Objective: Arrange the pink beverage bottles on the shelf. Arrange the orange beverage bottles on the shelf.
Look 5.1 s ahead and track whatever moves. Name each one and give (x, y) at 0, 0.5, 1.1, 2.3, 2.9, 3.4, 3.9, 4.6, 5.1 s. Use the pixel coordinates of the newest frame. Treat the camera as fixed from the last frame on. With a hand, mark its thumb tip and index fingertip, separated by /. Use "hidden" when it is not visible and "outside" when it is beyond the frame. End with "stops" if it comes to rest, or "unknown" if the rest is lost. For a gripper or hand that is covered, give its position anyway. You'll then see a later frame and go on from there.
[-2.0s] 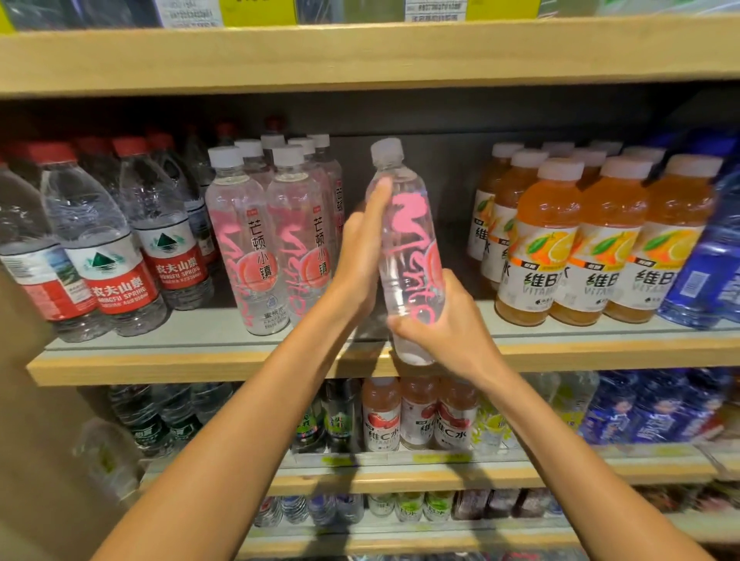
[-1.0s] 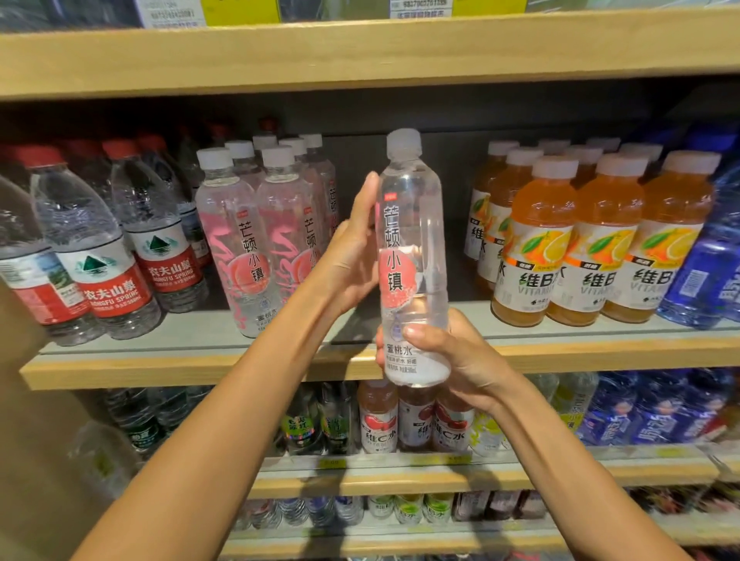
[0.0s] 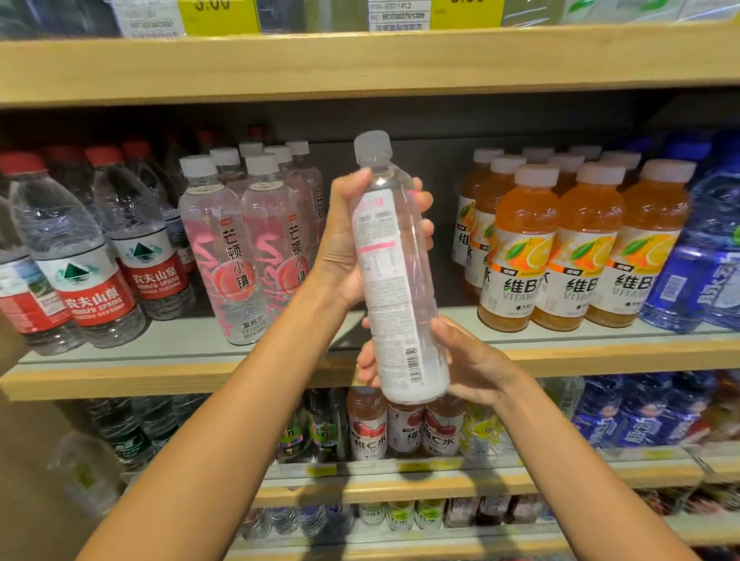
pink peach water bottle: (397, 271) (393, 276) (392, 247) (333, 250) stops
orange vitamin drink bottle: (519, 251) (519, 251) (519, 251) (519, 251) (519, 251) (498, 250) (513, 256) (488, 287) (498, 289)
left hand: (393, 172)/(429, 190) (378, 178)/(428, 209) (345, 357)/(346, 349) (338, 371)/(345, 348) (481, 363)/(464, 351) (469, 358)/(454, 346) (462, 304)/(452, 297) (503, 220)/(498, 217) (494, 206)/(493, 225)
right hand: (412, 324)/(357, 328) (375, 339)/(362, 321) (369, 294)/(397, 267) (353, 304)/(377, 272) (499, 299)/(546, 269) (463, 286)/(506, 272) (468, 292)/(509, 257) (499, 315)/(443, 303) (488, 350)/(445, 325)

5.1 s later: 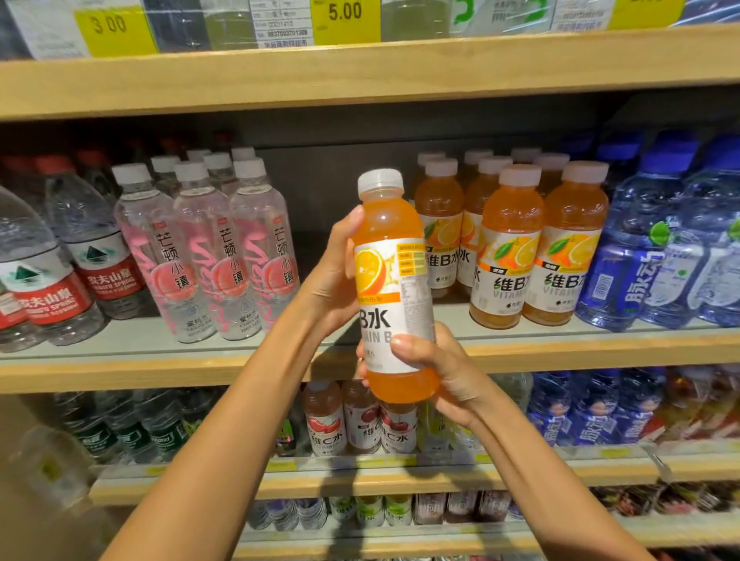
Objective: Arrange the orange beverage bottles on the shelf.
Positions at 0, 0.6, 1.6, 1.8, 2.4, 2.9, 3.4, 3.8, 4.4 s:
orange vitamin drink bottle: (393, 288) (389, 279) (383, 282) (375, 287) (365, 283) (355, 256) (340, 234) (334, 225) (338, 213)
left hand: (389, 209)/(411, 227) (415, 230)/(395, 226) (404, 216)/(382, 221) (387, 218)/(398, 221) (374, 207)/(403, 222) (345, 347)/(341, 341) (347, 355)/(341, 342) (346, 356)/(340, 344) (391, 358)/(377, 347)
right hand: (383, 345)/(359, 323) (367, 342)/(396, 293) (369, 357)/(407, 297) (370, 347)/(380, 309) (363, 336)/(359, 308) (350, 296)/(372, 268) (333, 275)/(365, 253) (332, 266)/(361, 249) (411, 269)/(455, 262)

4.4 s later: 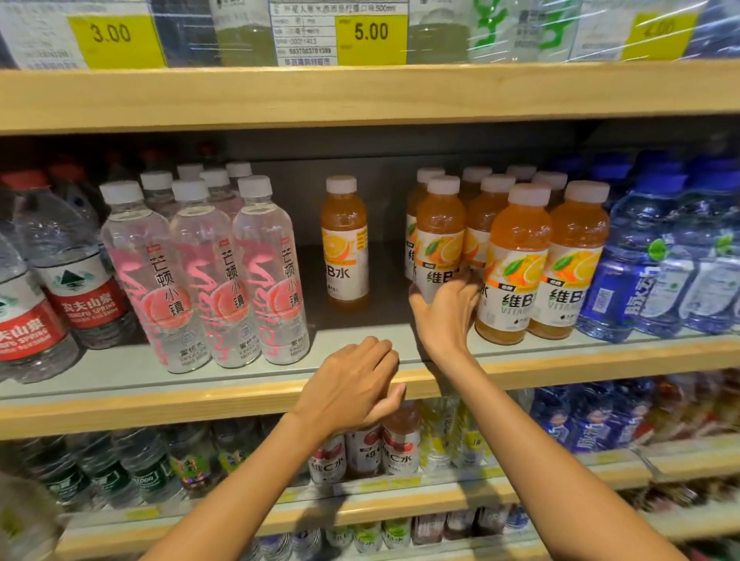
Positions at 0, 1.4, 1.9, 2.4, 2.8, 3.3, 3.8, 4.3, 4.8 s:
orange vitamin drink bottle: (439, 245) (428, 292) (426, 305) (438, 299) (431, 299) (436, 309) (437, 293) (425, 304) (409, 325)
left hand: (403, 380)/(385, 368) (409, 222)/(419, 229) (448, 232)/(442, 220) (423, 224)/(423, 238) (455, 239)/(430, 234) (438, 230)/(460, 223) (427, 230)/(418, 227) (436, 230)/(421, 230) (417, 244)/(434, 244)
right hand: (414, 285)/(457, 277) (395, 343)/(426, 303) (463, 350)/(394, 333) (427, 370)/(405, 326) (397, 367)/(432, 313) (431, 377)/(387, 343) (400, 347)/(429, 315) (406, 363)/(408, 318) (384, 383)/(381, 332)

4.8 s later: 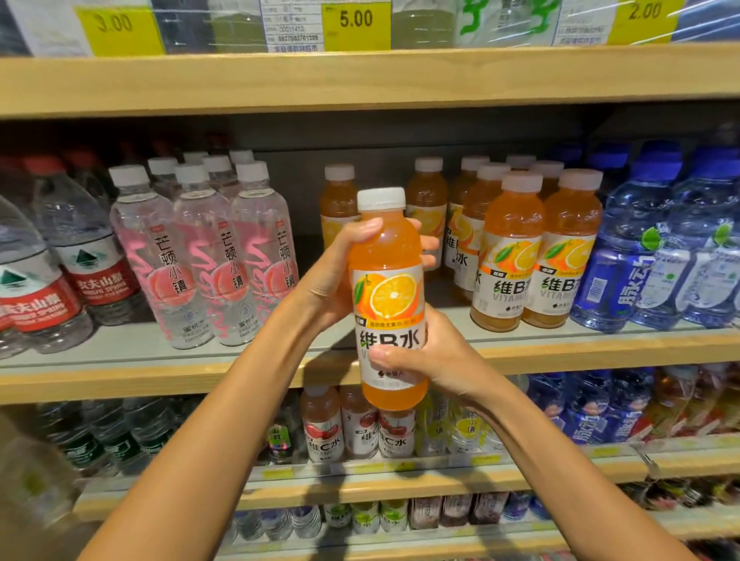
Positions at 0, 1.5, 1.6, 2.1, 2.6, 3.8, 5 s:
orange vitamin drink bottle: (388, 301) (331, 239) (331, 240) (339, 231) stops
orange vitamin drink bottle: (427, 211) (427, 211) (427, 211) (427, 211) (414, 216) (424, 273) (410, 289)
left hand: (398, 223)/(423, 228) (343, 362)/(337, 346) (342, 362)/(337, 345) (404, 361)/(391, 343) (409, 362)/(393, 340) (364, 252)/(388, 264) (394, 214)/(411, 234)
right hand: (369, 359)/(371, 313) (328, 280)/(359, 253) (329, 280)/(356, 254) (412, 265)/(431, 255) (398, 255)/(439, 242) (393, 329)/(418, 291) (391, 350)/(381, 319)

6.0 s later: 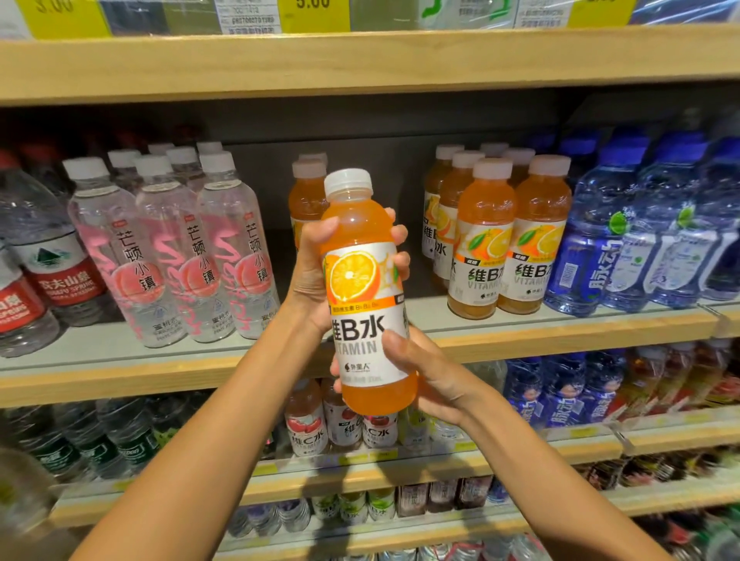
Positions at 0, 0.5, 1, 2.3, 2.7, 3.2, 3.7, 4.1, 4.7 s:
orange vitamin drink bottle: (377, 284) (377, 287) (378, 281) (332, 250) (314, 252) stops
orange vitamin drink bottle: (482, 241) (482, 241) (482, 241) (482, 241) (482, 241) (482, 241) (482, 241) (483, 240) (459, 242)

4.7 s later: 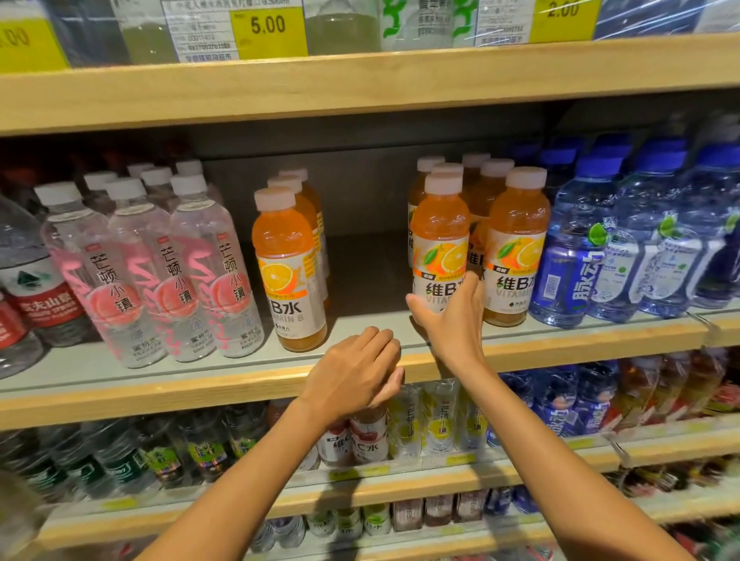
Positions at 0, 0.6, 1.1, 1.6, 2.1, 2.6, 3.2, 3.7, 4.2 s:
orange vitamin drink bottle: (441, 254) (422, 277) (390, 296) (378, 309) (397, 303) (393, 300) (407, 279) (388, 285) (392, 306)
left hand: (401, 361)/(390, 350) (389, 237)/(400, 237) (409, 227)/(394, 222) (361, 216)/(415, 224) (397, 224)/(390, 229) (405, 228)/(416, 223) (374, 211)/(386, 222) (404, 216)/(390, 223) (393, 232)/(430, 231)
right hand: (409, 294)/(456, 275) (386, 329)/(419, 281) (368, 358)/(385, 305) (390, 340)/(335, 351) (374, 356)/(404, 325) (415, 329)/(367, 326) (381, 333)/(395, 306) (369, 348)/(402, 300) (380, 360)/(370, 326)

